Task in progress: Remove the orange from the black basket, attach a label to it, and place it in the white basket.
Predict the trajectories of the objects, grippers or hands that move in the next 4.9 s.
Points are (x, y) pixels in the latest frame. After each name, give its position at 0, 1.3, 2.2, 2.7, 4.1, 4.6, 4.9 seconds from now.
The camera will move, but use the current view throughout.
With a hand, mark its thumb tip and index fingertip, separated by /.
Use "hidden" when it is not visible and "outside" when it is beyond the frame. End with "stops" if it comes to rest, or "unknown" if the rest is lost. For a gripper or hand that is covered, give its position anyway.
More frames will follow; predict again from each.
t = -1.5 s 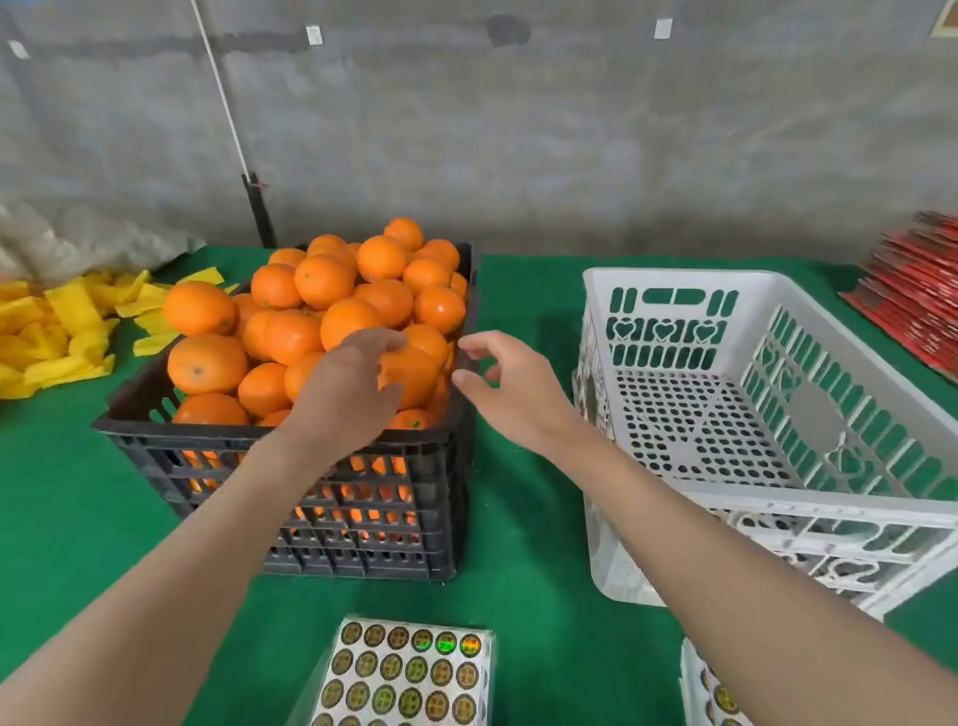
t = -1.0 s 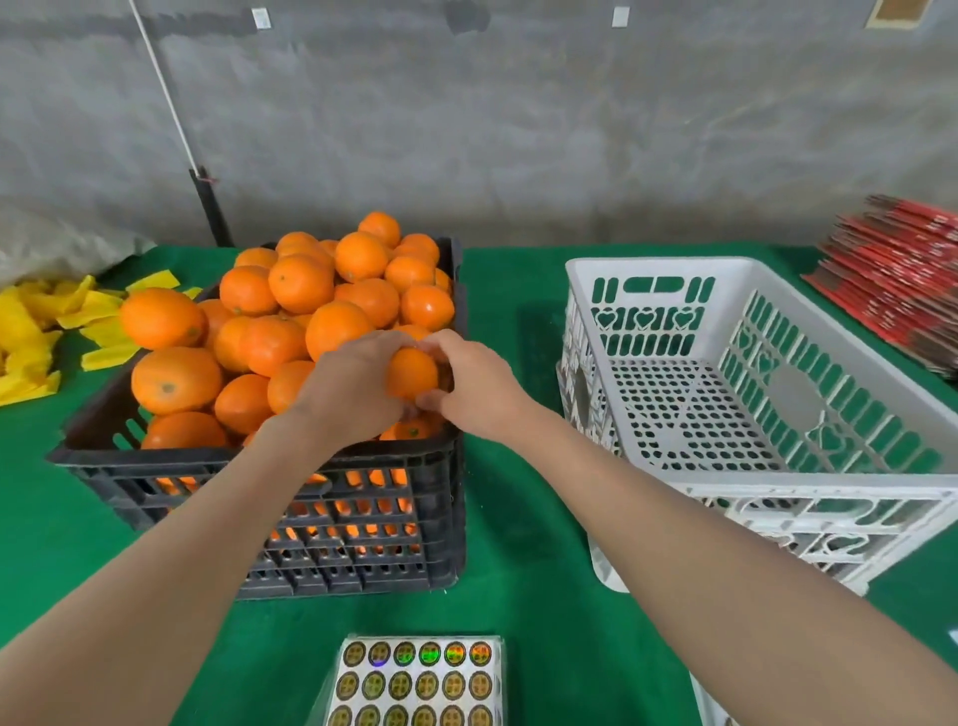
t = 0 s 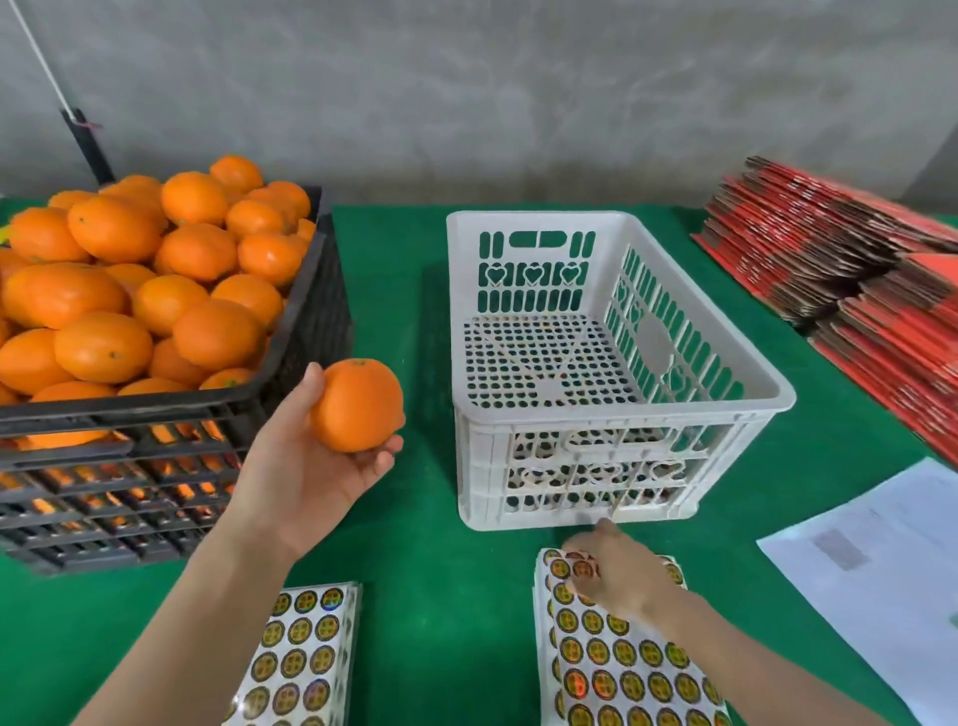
orange: (356, 404) (457, 550) (436, 532) (450, 517) (454, 388) (530, 396) (555, 406)
orange: (219, 334) (219, 334) (219, 334) (219, 334) (219, 334) (268, 363) (298, 381)
partly used sticker sheet: (629, 647) (470, 622) (510, 632) (486, 651) (483, 614) stops
round gold sticker: hidden hidden hidden (486, 532) (469, 384) (524, 394) hidden
left hand: (321, 365)/(376, 381) (460, 538)/(485, 525) (435, 490)/(464, 520) (435, 478)/(477, 496) (420, 335)/(452, 366) unknown
right hand: (561, 574)/(558, 541) (510, 531)/(500, 516) (497, 521)/(496, 532) (488, 523)/(486, 516) (431, 426)/(445, 341) (538, 410)/(537, 395) (504, 314)/(503, 304)

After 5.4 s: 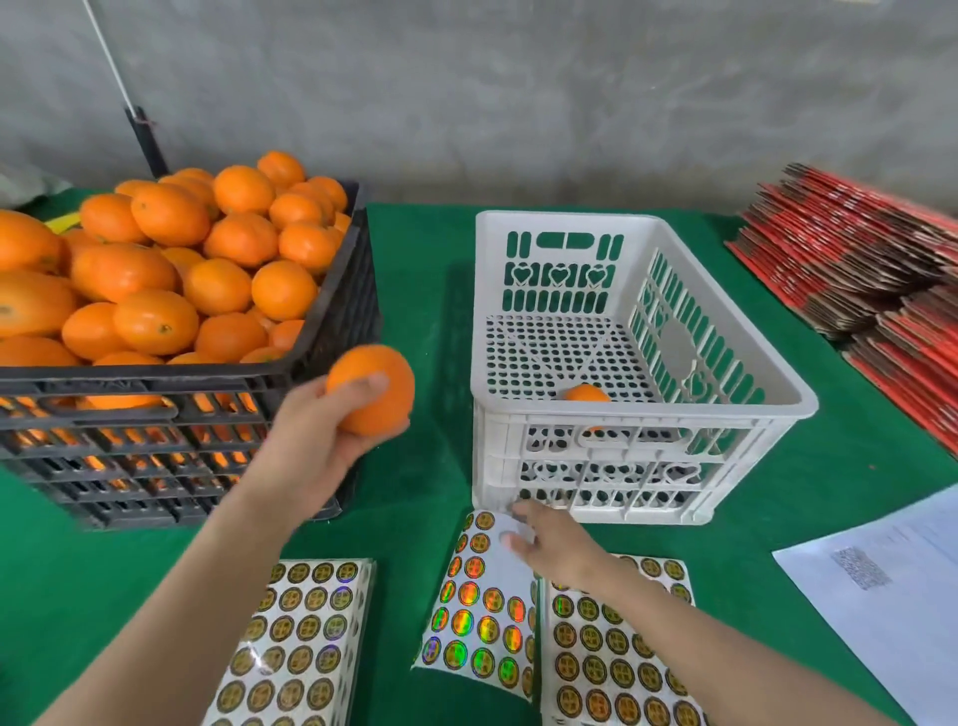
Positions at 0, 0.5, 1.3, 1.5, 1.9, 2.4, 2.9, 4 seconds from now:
orange: (371, 389) (417, 501) (424, 527) (429, 572) (441, 494) (458, 487) (470, 468) (606, 477)
partly used sticker sheet: (482, 602) (450, 602) (442, 635) (435, 671) (426, 655) stops
round gold sticker: hidden hidden hidden (492, 510) (480, 498) (474, 481) (465, 472) hidden
left hand: (380, 383)/(380, 374) (432, 473)/(439, 482) (432, 494)/(446, 525) (450, 540)/(434, 551) (443, 468)/(457, 476) (460, 445)/(489, 462) (454, 414)/(492, 444) (327, 309)/(338, 311)
right hand: (501, 534)/(506, 504) (497, 536)/(495, 521) (484, 536)/(473, 536) (494, 510)/(486, 506) (481, 493)/(465, 491) (467, 468)/(453, 472) (457, 465)/(448, 415) (595, 403)/(606, 397)

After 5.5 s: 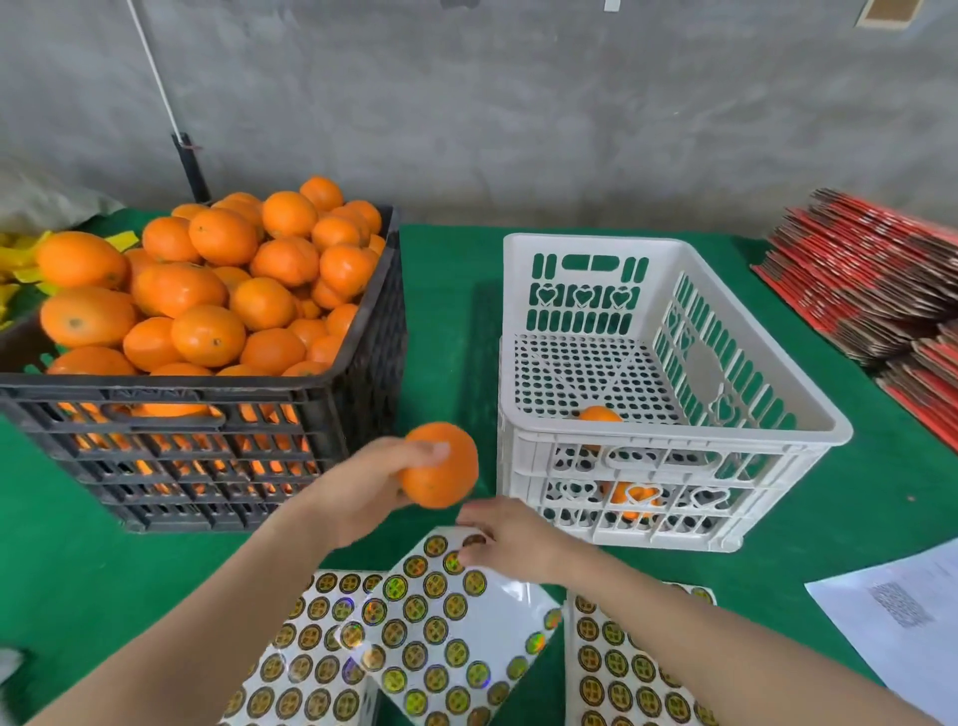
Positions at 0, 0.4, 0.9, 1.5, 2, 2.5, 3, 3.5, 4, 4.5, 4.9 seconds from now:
orange: (439, 464) (447, 491) (459, 499) (456, 537) (456, 504) (466, 474) (476, 412) (611, 363) (645, 427) stops
orange: (262, 304) (262, 304) (262, 304) (262, 304) (262, 304) (262, 304) (262, 304) (262, 304) (274, 303) (274, 271) (404, 326)
partly used sticker sheet: (449, 629) (468, 616) (477, 608) (500, 645) (523, 598) (522, 596) (522, 596) (522, 596) (522, 596) (522, 596) (520, 628)
round gold sticker: hidden (489, 523) (503, 536) (502, 539) (501, 498) (492, 476) (494, 423) hidden hidden hidden hidden
left hand: (456, 455)/(463, 451) (455, 484)/(481, 475) (467, 496)/(486, 479) (470, 512)/(474, 519) (467, 550)/(469, 464) (482, 528)/(472, 438) (497, 467)/(475, 374) (392, 281)/(378, 256) (296, 293)/(264, 265) (312, 284)/(238, 254) (437, 314)/(411, 294)
right hand: (455, 549)/(460, 550) (486, 527)/(485, 508) (498, 530)/(489, 525) (504, 533)/(504, 539) (500, 489)/(500, 491) (486, 459)/(484, 464) (474, 424)/(468, 365) (598, 385)/(607, 369) (572, 402)/(563, 372) (472, 518)/(470, 510) (517, 552)/(521, 525)

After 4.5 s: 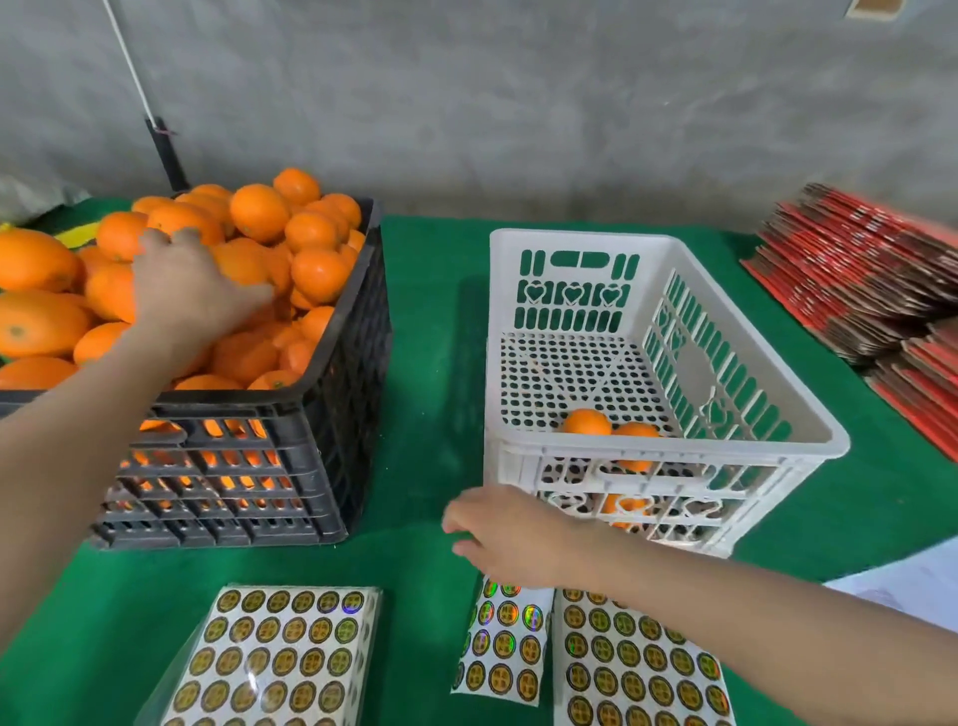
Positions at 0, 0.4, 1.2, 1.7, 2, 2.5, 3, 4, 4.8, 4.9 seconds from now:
orange: (239, 272) (376, 342) (428, 523) (427, 523) (437, 582) (443, 506) (460, 476) (470, 473) (475, 456) (474, 438)
partly used sticker sheet: (506, 636) (507, 650) (460, 660) (441, 654) (446, 694) (457, 665) stops
round gold sticker: hidden hidden hidden (479, 564) (491, 542) (492, 498) (479, 470) (494, 478) (482, 457) (486, 439)
left hand: (282, 286)/(200, 253) (414, 326)/(386, 301) (434, 518)/(469, 504) (438, 513)/(466, 520) (464, 575)/(467, 565) (446, 486)/(465, 483) (444, 429)/(493, 456) (461, 402)/(504, 454) (454, 379)/(516, 435) (453, 362)/(515, 423)
right hand: (455, 537)/(454, 527) (503, 566)/(508, 537) (470, 537)/(464, 529) (475, 559)/(474, 551) (492, 535)/(489, 541) (489, 494)/(490, 507) (475, 459)/(475, 463) (491, 466)/(498, 473) (470, 457)/(461, 409) (455, 467)/(451, 405)

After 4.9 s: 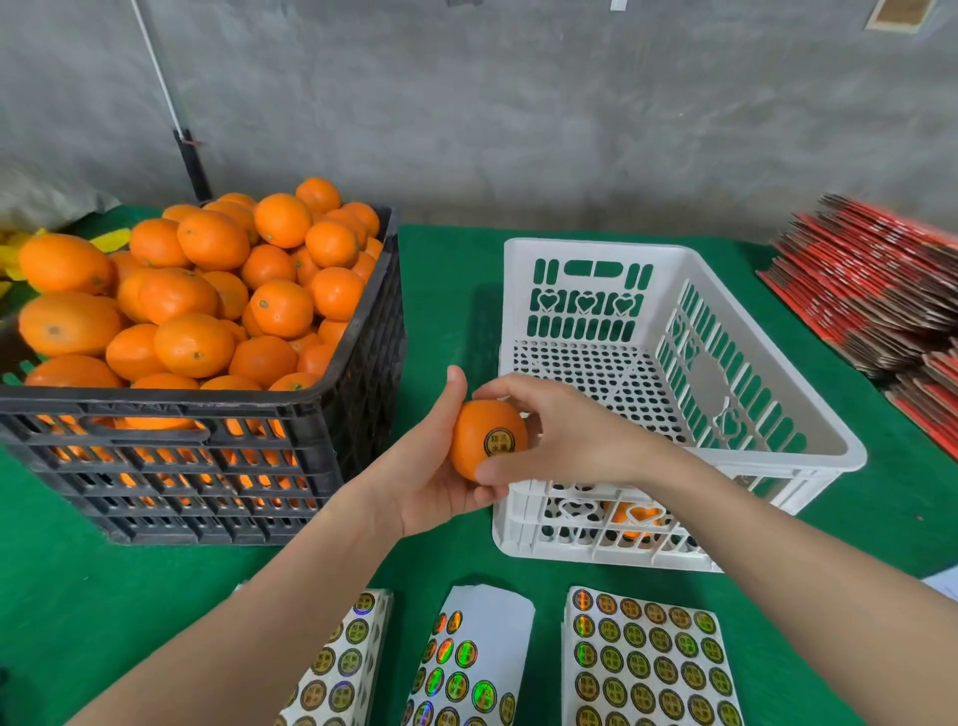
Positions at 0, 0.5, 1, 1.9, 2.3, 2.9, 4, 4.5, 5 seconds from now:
orange: (488, 440) (562, 415) (544, 430) stops
orange: (281, 307) (281, 307) (283, 304) (440, 484) (450, 537) (467, 521) (448, 575) (456, 497) (472, 489)
partly used sticker sheet: (470, 663) (470, 663) (470, 663) (463, 675) (474, 661) (490, 634) (508, 671) stops
round gold sticker: hidden hidden hidden hidden hidden (500, 551) (510, 554) (490, 502) (482, 491)
left hand: (467, 367)/(528, 429) (235, 227)/(276, 256) (304, 334)/(262, 294) (470, 511)/(460, 487) (451, 533)/(479, 538) (478, 514)/(501, 521) (467, 581)/(445, 565) (434, 457)/(485, 481) (446, 447)/(494, 468)
right hand: (468, 470)/(465, 409) (550, 441)/(560, 404) (521, 352)/(518, 338) (471, 607)/(488, 606) (520, 582)/(521, 573) (497, 559)/(511, 551) (514, 545)/(514, 558) (494, 495)/(490, 497) (486, 479)/(484, 484)

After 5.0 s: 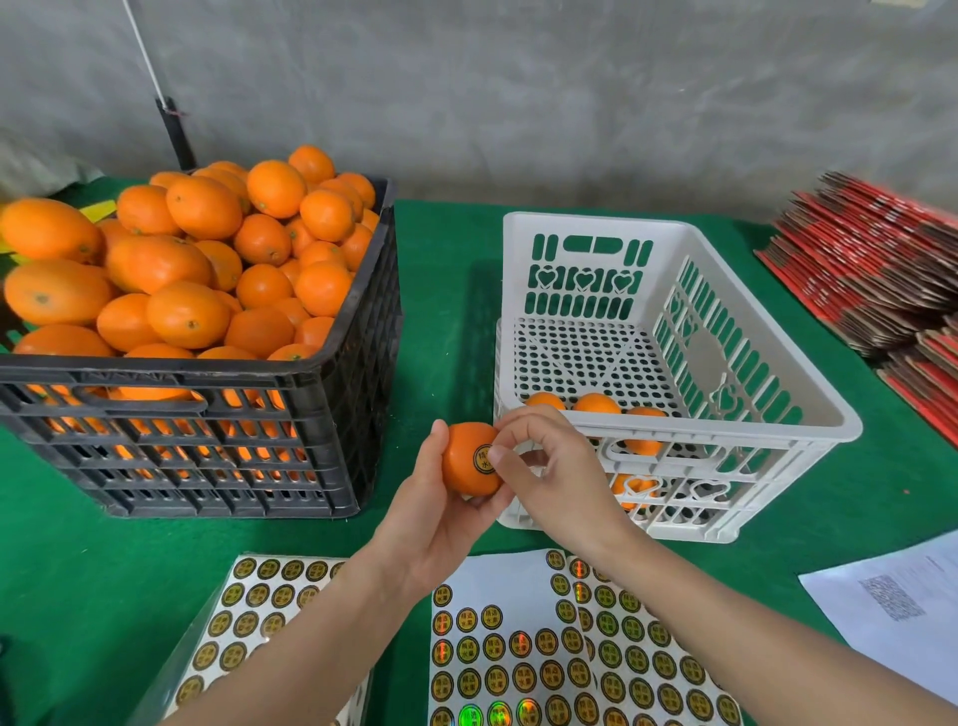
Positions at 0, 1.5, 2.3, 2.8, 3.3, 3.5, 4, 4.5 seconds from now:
orange: (473, 460) (580, 373) (544, 331) stops
orange: hidden hidden hidden (426, 498) (433, 530) (442, 535) (448, 523) (441, 526)
partly used sticker sheet: (509, 642) (509, 642) (509, 642) (517, 655) (523, 646) (534, 650) (511, 635) (518, 626)
right hand: (488, 448)/(487, 453) (580, 374)/(574, 339) (443, 455)/(431, 442) (462, 575)/(458, 554) (458, 570)/(454, 559) (466, 560)/(459, 547) (469, 551)/(471, 531) (467, 604)/(470, 576)

